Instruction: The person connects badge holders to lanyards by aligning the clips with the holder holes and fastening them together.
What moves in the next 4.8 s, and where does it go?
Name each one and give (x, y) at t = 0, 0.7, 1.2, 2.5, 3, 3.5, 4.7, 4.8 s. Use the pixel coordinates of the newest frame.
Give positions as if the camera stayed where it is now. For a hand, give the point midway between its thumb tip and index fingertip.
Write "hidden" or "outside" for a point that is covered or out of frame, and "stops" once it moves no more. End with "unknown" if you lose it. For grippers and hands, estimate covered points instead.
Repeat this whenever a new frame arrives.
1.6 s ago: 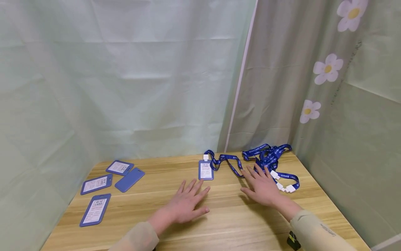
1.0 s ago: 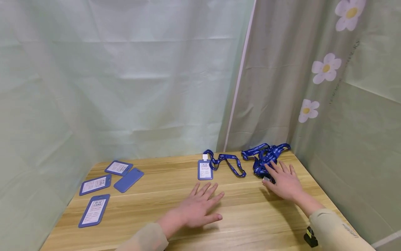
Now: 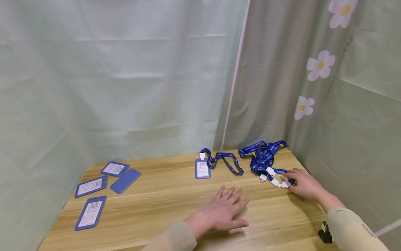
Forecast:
blue lanyard with white clip: (281, 172) (282, 172) (280, 172) (284, 150) (299, 158) (286, 195) (253, 191) (261, 189)
right hand: (281, 181) (280, 183) (278, 179) (281, 118) (280, 123) (246, 177) (257, 181) (268, 179)

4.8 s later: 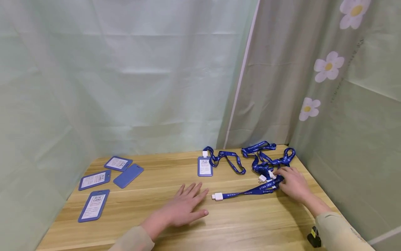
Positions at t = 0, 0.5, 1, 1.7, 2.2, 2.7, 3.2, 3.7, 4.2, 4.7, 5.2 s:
blue lanyard with white clip: (263, 189) (265, 188) (266, 187) (271, 188) (258, 193) (272, 189) (262, 192) stops
left hand: (201, 201) (223, 203) unknown
right hand: (270, 179) (273, 181) (272, 179) (274, 164) (252, 182) (220, 194) (207, 195) (209, 193) stops

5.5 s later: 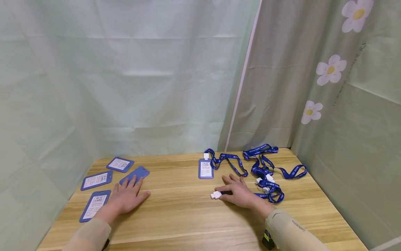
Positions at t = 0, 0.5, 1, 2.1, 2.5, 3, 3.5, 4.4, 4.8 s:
blue badge holder: (136, 175) (152, 180) (165, 184) (185, 193) (188, 194) (188, 194) (187, 194) (186, 192) (185, 187)
left hand: (138, 186) (153, 192) (164, 198) (182, 209) (184, 207) (178, 193) (178, 195) (174, 188) (174, 186)

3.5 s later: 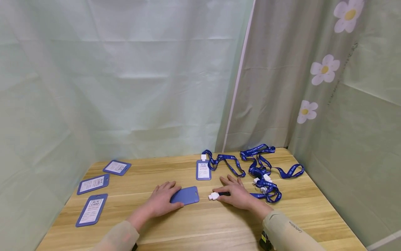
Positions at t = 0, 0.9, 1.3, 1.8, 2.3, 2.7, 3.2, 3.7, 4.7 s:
left hand: (175, 196) (172, 190) (171, 188) (172, 198) (173, 203) (174, 201) (170, 198) stops

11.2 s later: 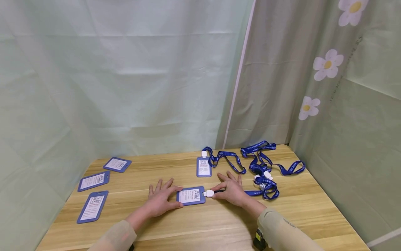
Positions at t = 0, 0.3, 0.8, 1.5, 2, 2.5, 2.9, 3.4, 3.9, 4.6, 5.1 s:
blue badge holder: hidden hidden hidden (191, 195) (191, 195) (190, 195) (191, 195) (189, 196) (177, 198) (162, 196) (154, 192)
blue lanyard with white clip: (256, 193) (256, 193) (257, 193) (256, 193) (256, 193) (256, 193) (255, 193) (253, 193) (226, 191) (218, 190) (213, 187)
right hand: (205, 195) (205, 195) (205, 194) (205, 194) (205, 194) (204, 194) (204, 194) (205, 195) (213, 195) (219, 194) (222, 194)

